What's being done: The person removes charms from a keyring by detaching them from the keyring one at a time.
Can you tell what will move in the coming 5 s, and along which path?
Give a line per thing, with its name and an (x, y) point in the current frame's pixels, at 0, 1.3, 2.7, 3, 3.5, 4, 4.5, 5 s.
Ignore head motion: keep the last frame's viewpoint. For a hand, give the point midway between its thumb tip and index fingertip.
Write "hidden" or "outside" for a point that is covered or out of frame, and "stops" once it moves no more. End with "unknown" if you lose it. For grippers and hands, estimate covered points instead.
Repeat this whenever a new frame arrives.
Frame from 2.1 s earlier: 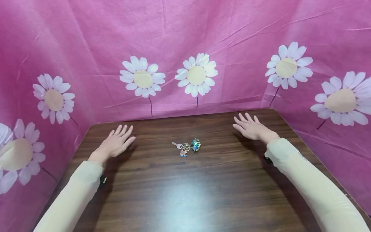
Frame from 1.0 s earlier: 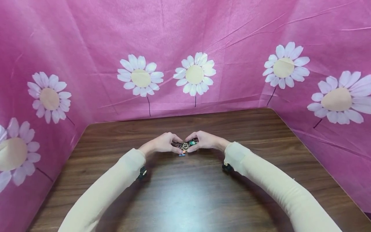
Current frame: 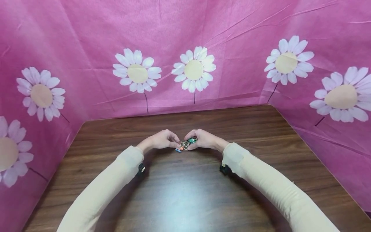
keyring with key and green and blue charms: (187, 144) (188, 133) (194, 151) (194, 153) (193, 155) (192, 158) stops
small orange figure charm: (180, 149) hidden (199, 163) (198, 164) (188, 159) (186, 157) (187, 155) (186, 153)
left hand: (183, 148) (188, 128) (182, 153) (182, 152) (182, 152) (182, 156) (186, 155) (185, 154)
right hand: (189, 146) (181, 140) (193, 155) (193, 154) (192, 155) (193, 153) stops

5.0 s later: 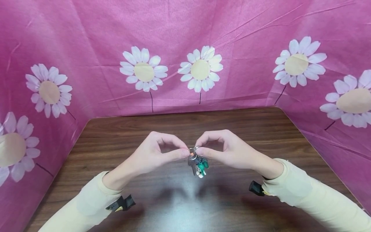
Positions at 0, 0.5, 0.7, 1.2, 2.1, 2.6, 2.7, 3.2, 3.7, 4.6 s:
keyring with key and green and blue charms: (197, 161) (196, 162) (194, 161) (191, 156) (191, 155) (190, 155) (190, 154) (188, 154) (187, 154) (190, 159)
left hand: (192, 155) (192, 158) (191, 154) (191, 146) (192, 142) (191, 142) (191, 142) (191, 143) (190, 143) (192, 147)

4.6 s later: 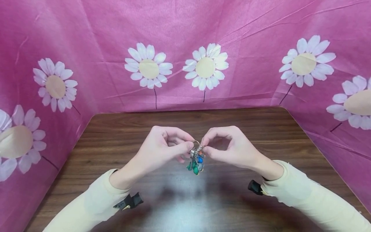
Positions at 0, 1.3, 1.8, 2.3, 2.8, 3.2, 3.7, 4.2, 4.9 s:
left hand: (197, 146) (196, 139) (196, 140) (200, 150) (199, 152) (198, 154) (197, 159) (199, 154) (199, 156)
right hand: (207, 151) (207, 146) (206, 146) (209, 148) (207, 147) (203, 149) (201, 148) stops

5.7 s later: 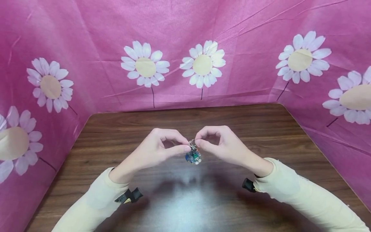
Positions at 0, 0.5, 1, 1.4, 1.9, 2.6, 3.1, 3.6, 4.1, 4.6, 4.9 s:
left hand: (193, 149) (192, 148) (194, 143) (194, 141) (193, 141) (194, 141) (195, 141) (197, 143) (197, 142) stops
right hand: (200, 145) (200, 144) (197, 143) (198, 145) (200, 144) (202, 145) (203, 150) (204, 148) (204, 150) (203, 150) (205, 155)

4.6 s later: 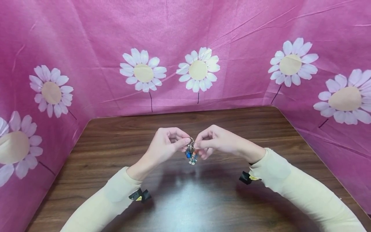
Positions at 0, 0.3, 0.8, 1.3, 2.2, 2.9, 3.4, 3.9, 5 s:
keyring with key and green and blue charms: (191, 152) (190, 153) (186, 149) (183, 149) (170, 160) (172, 164) (174, 165) (176, 164) (187, 149)
small orange figure charm: (195, 153) (195, 156) (199, 151) (216, 138) (224, 144) (217, 141) (217, 140) (217, 139) hidden
left hand: (194, 141) (193, 141) (188, 137) (183, 139) (171, 153) (172, 157) (175, 158) (177, 156) (184, 140)
right hand: (199, 150) (200, 155) (202, 146) (224, 130) (230, 134) (220, 132) (221, 133) (221, 133) (195, 146)

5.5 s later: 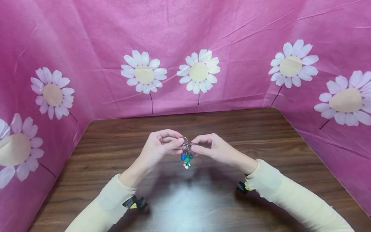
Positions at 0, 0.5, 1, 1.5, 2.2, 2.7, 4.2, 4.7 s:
keyring with key and green and blue charms: (186, 153) (190, 157) (192, 158) (192, 156) (191, 153) (196, 150) stops
left hand: (187, 140) (191, 147) (192, 146) (193, 150) (191, 147) stops
right hand: (193, 151) (194, 148) (194, 148) (193, 146) (193, 153) (199, 152) (202, 148) (199, 151)

